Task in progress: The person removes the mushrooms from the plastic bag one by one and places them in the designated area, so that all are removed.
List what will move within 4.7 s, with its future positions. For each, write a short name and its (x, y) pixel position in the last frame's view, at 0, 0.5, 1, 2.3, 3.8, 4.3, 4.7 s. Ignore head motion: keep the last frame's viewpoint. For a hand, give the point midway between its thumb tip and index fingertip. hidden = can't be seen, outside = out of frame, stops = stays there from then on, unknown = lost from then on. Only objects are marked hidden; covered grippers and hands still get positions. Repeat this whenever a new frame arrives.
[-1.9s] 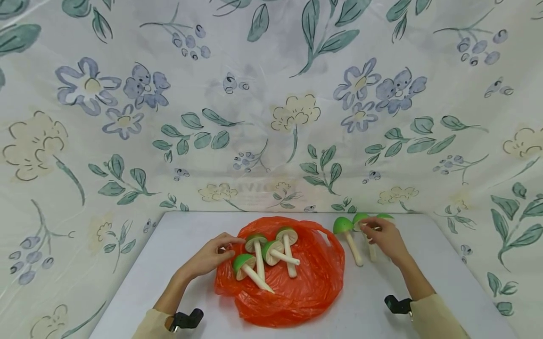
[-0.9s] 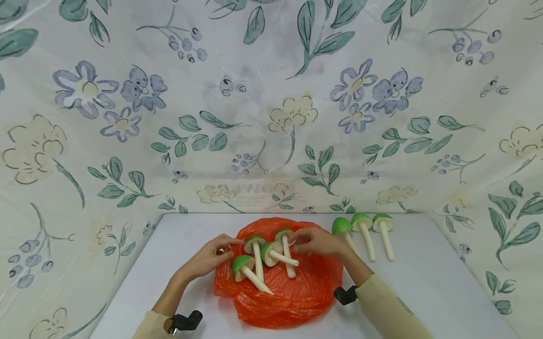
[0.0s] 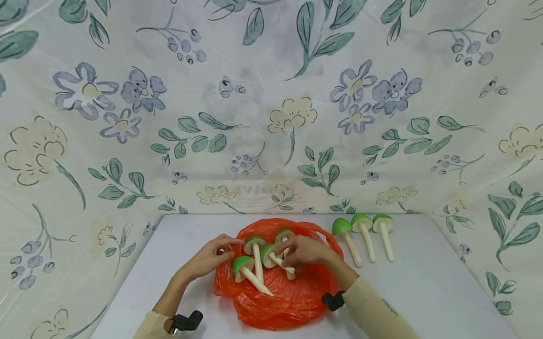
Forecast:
green-capped mushroom: (272, 258) (274, 262) (274, 261) (299, 244) (368, 230) (393, 227) (405, 226)
right hand: (265, 258) (268, 263) (268, 263) (294, 248) (357, 235) (376, 231) (388, 232)

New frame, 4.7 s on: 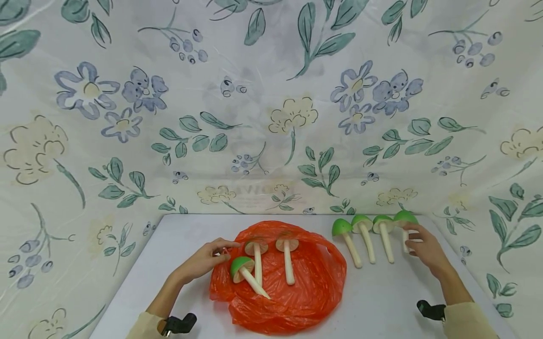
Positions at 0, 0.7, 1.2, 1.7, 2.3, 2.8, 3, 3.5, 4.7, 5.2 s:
right hand: (388, 233) (394, 241) (393, 242) (394, 242) (389, 241) (394, 240) (396, 242) (396, 242) (392, 242) (393, 236)

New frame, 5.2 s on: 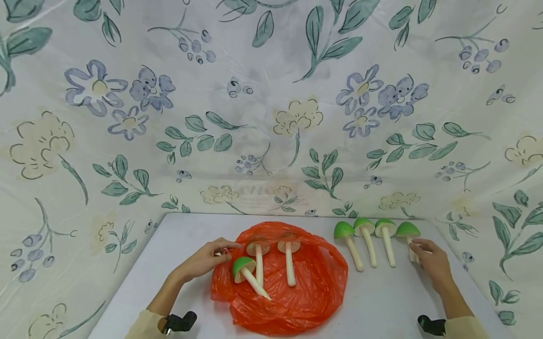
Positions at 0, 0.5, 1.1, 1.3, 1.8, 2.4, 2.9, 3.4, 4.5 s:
green-capped mushroom: (288, 256) (288, 256) (288, 256) (288, 256) (288, 256) (289, 256) (288, 256) (289, 254) (322, 261)
right hand: (395, 240) (364, 230) (323, 240) (312, 244) (290, 253) (279, 254) (274, 258) (275, 256) (311, 268)

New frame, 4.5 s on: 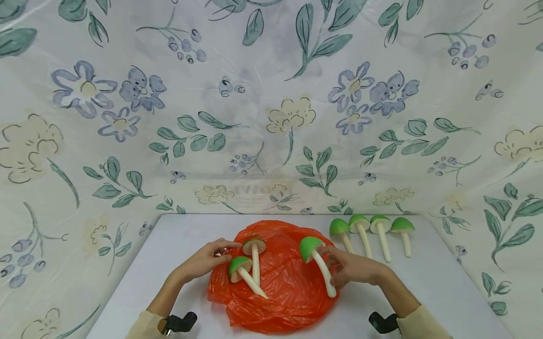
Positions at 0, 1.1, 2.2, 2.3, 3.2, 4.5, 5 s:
green-capped mushroom: (317, 259) (371, 268) stops
right hand: (307, 266) (360, 274) (364, 283) (363, 283) (373, 283) (261, 261) (244, 262)

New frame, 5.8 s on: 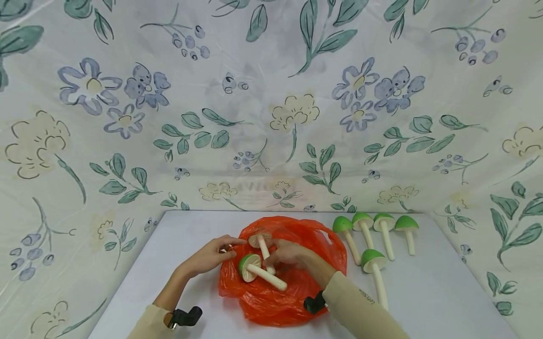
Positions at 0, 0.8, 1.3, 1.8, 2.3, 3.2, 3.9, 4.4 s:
green-capped mushroom: (264, 250) (270, 251) (281, 254) (297, 257) (327, 249) (395, 250) (404, 271) (405, 272)
right hand: (250, 256) (260, 258) (274, 262) (294, 265) (324, 257) (384, 259) (394, 280) (396, 284)

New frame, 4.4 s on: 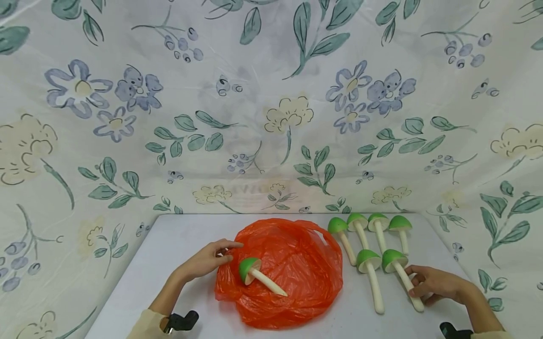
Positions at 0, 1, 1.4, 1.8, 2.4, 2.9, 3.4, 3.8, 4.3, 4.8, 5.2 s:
right hand: (391, 283) (395, 270) (395, 269) (396, 268) (398, 255) (346, 244) (298, 257) (274, 264) (261, 275) (259, 284) (258, 282)

